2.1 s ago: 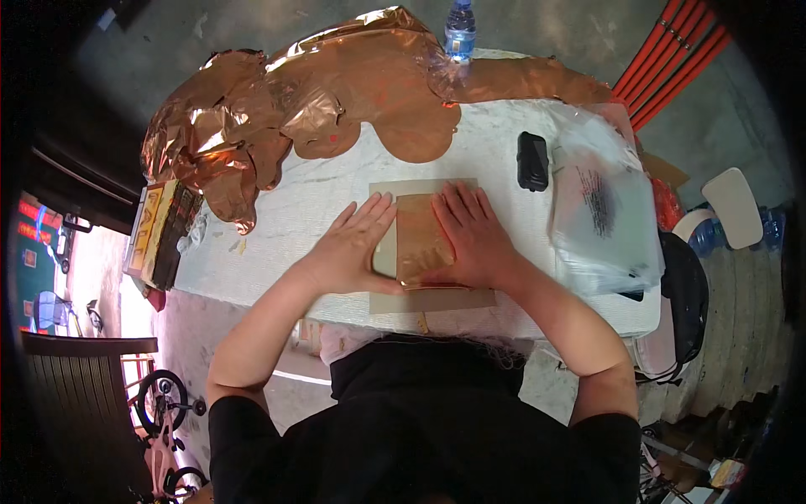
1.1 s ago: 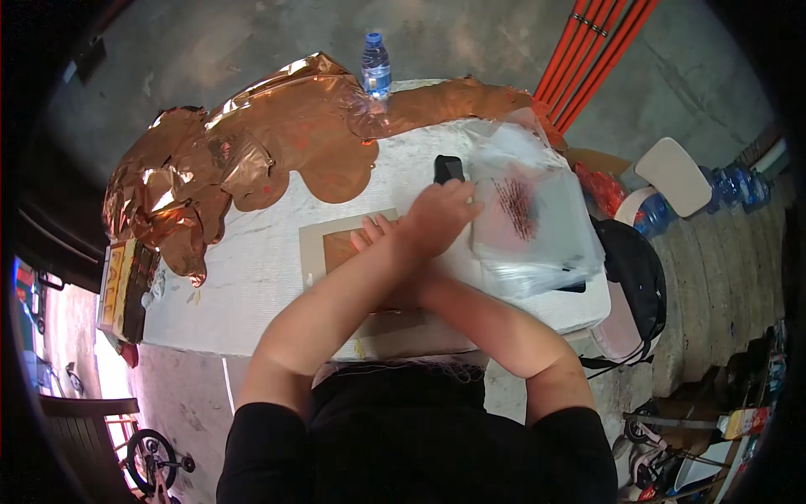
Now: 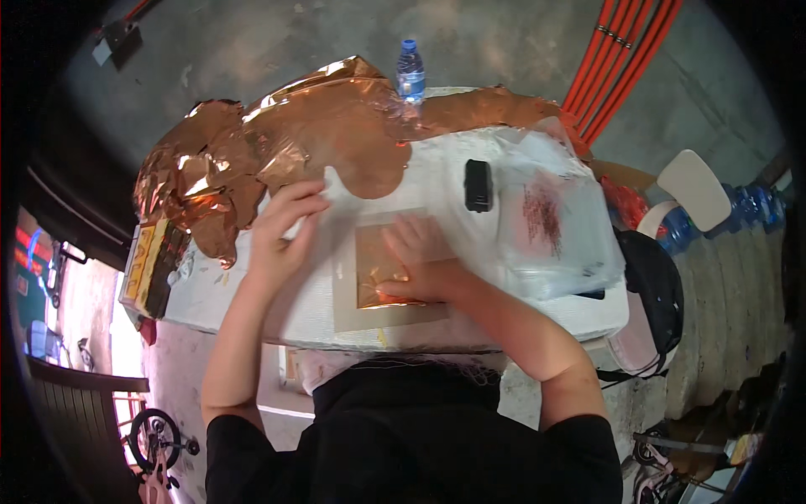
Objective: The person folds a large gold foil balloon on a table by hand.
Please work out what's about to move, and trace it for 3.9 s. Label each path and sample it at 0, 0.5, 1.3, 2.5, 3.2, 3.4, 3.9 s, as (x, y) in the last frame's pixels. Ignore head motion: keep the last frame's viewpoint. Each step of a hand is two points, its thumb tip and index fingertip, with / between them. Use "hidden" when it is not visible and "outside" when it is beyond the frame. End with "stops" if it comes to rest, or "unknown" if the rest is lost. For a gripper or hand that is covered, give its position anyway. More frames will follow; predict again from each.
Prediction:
folded gold foil balloon: (392, 265) (393, 263) (391, 264) (373, 259) hidden hidden hidden
cardboard backing card: (390, 270) (390, 266) (389, 268) (369, 263) hidden hidden hidden
clear plastic bag with printed warning: (384, 227) (276, 270) (271, 273) stops
left hand: (313, 214)/(321, 202) (214, 282)/(222, 265) (335, 270)/(335, 255) (313, 259)/(300, 249) (310, 262)/(306, 254) (307, 258)/(302, 258) (317, 266)/(311, 267)
right hand: (385, 287)/(388, 229) (392, 286)/(395, 226) (394, 286)/(395, 225) (369, 282)/(374, 220) unknown

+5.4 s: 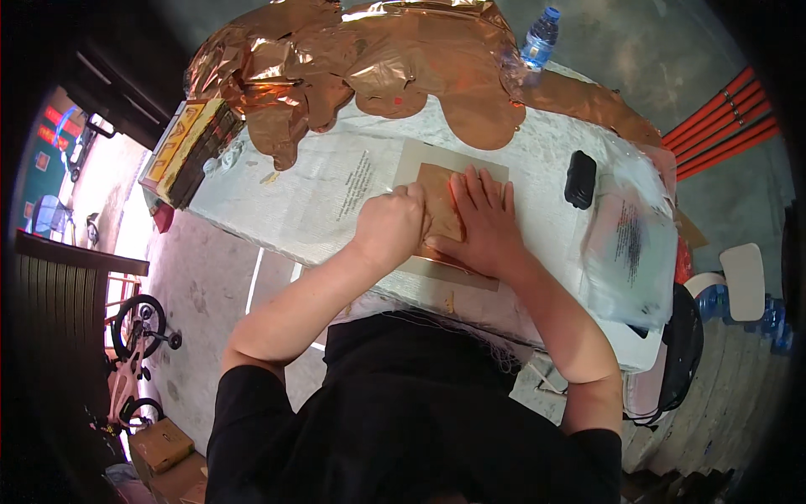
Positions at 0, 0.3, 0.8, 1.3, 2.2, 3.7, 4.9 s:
folded gold foil balloon: (443, 214) (455, 219) (446, 218) (437, 215) (384, 205) (433, 217) (443, 220)
cardboard backing card: (443, 215) (449, 216) (440, 212) (432, 210) (380, 199) (430, 211) (435, 215)
clear plastic bag with printed warning: (354, 192) (358, 191) (351, 192) (346, 192) (355, 195) (409, 203) (413, 208)
left hand: (424, 213)/(410, 204) (423, 212)/(409, 204) (421, 213)/(408, 204) (426, 218)/(409, 163) (412, 223)/(407, 165) (455, 252)/(452, 187) (447, 264)/(456, 191)
right hand: (432, 243)/(459, 175) (484, 279)/(495, 188) (473, 281)/(484, 190) unknown

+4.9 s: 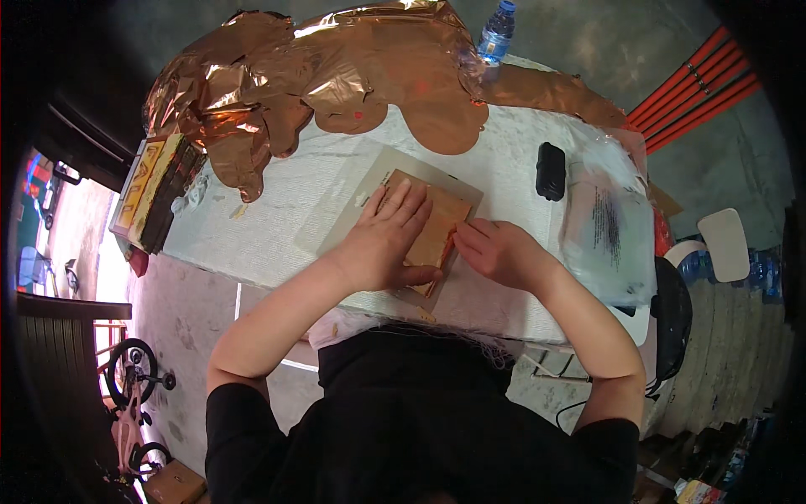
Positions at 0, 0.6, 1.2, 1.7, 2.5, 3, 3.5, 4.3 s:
folded gold foil balloon: (418, 231) (412, 225) (414, 232) (406, 230) (403, 218) (397, 214) (395, 203) (400, 196)
cardboard backing card: (409, 227) (401, 219) (404, 227) (400, 228) (401, 218) (396, 213) (394, 200) (399, 192)
clear plastic bag with printed warning: (387, 223) (385, 217) (387, 225) (387, 226) (392, 214) (393, 211) (390, 198) (396, 191)
left hand: (428, 274)/(428, 200) (425, 257)/(423, 194) (435, 250)/(426, 199) (435, 259)/(426, 201) (403, 257)/(412, 203) (398, 251)/(409, 198) (428, 304)/(430, 275) (409, 285)/(408, 265)

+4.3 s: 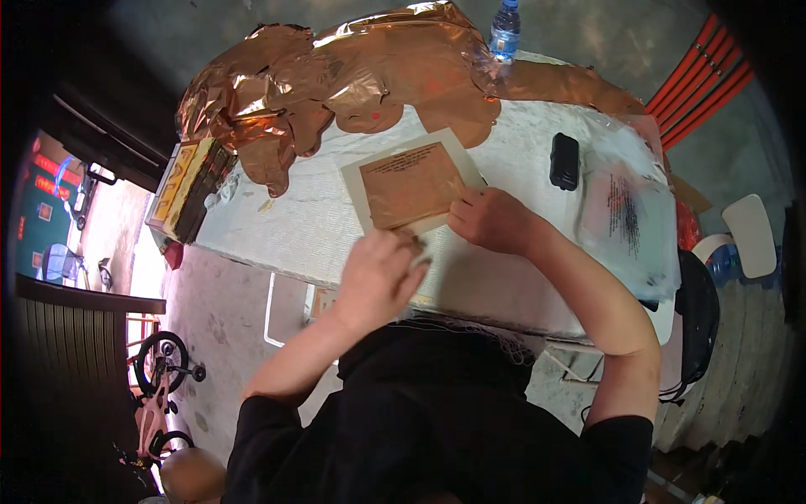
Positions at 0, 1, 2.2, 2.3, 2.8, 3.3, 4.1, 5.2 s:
folded gold foil balloon: (413, 189) (439, 208) (435, 202) (436, 202) (429, 201) (407, 202) (409, 196) (419, 201)
cardboard backing card: (412, 185) (435, 207) (430, 199) (429, 199) (424, 196) (400, 200) (405, 194) (414, 197)
clear plastic bag with printed warning: (409, 184) (430, 204) (428, 198) (427, 198) (422, 195) (400, 198) (405, 193) (414, 196)
left hand: (422, 273)/(420, 253) (436, 218)/(444, 178) (431, 220)/(441, 178) (431, 213)/(440, 174) (462, 299)/(468, 261) (453, 303)/(462, 265) (447, 232)/(444, 207) (442, 221)/(435, 219)
right hand: (464, 221)/(467, 221) (491, 241)/(490, 239) (488, 235)/(486, 233) (487, 232)/(485, 230) (483, 237)/(484, 237) (461, 238)/(463, 235) (633, 179)/(634, 177) (515, 230)/(519, 226)

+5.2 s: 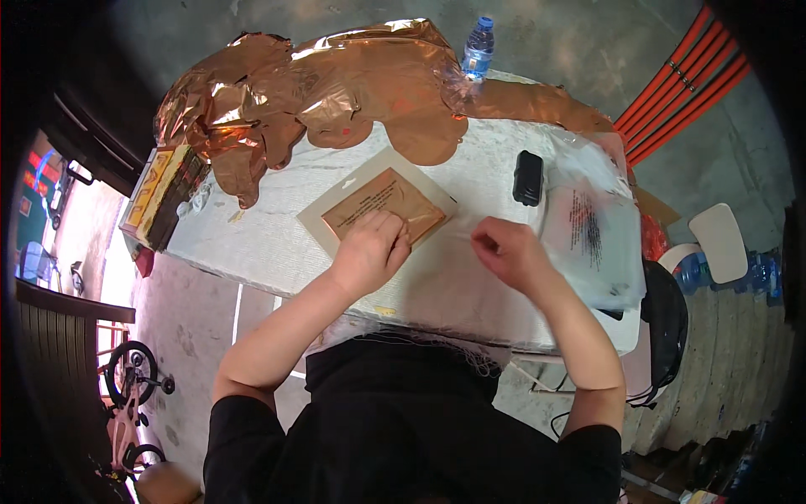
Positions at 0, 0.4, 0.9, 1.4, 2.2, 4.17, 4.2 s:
folded gold foil balloon: (383, 217) (381, 217) (381, 216) (382, 218) (384, 223) (356, 231) (356, 232)
cardboard backing card: (378, 213) (377, 213) (376, 212) (378, 214) (377, 219) (356, 225) (356, 226)
clear plastic bag with printed warning: (378, 212) (377, 212) (376, 211) (378, 213) (377, 218) (355, 224) (356, 225)
left hand: (404, 237)/(398, 234) (404, 237)/(396, 234) (404, 239)/(398, 236) (410, 254)/(399, 247) (382, 256)/(392, 232) (323, 293)/(323, 284) (322, 290)/(322, 281)
right hand: (476, 245)/(479, 241) (449, 232)/(453, 227) (451, 230)/(456, 218) (457, 223)/(460, 218) (413, 289)/(413, 277) (438, 289)/(436, 268) (435, 286)/(434, 266)

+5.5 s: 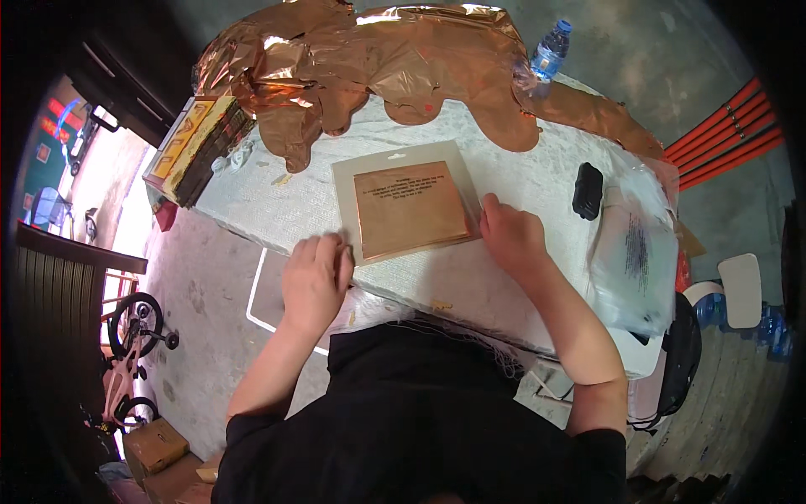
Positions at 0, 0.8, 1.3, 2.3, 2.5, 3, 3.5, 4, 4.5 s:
folded gold foil balloon: (411, 209) (439, 211) (452, 185) (408, 192) (260, 247) (284, 319) (306, 301) stops
cardboard backing card: (408, 203) (446, 203) (456, 174) (418, 172) (275, 230) (284, 317) (298, 295) stops
clear plastic bag with printed warning: (408, 202) (446, 202) (456, 174) (418, 172) (275, 230) (284, 317) (298, 295) stops
left hand: (345, 251)/(340, 240) (353, 267)/(350, 234) (353, 191)/(357, 186) (350, 214)/(361, 206) (244, 235)/(257, 232) (280, 325)/(279, 324) (293, 294)/(296, 293) (284, 151)/(289, 138) (295, 154)/(294, 145)
right hand: (485, 218)/(491, 216) (474, 216)/(479, 210) (488, 202)/(495, 209) (466, 242)/(457, 240) (463, 243)/(451, 238) (478, 226)/(468, 224) (474, 218)/(465, 214) (410, 149)/(397, 137) (379, 152)/(369, 141)

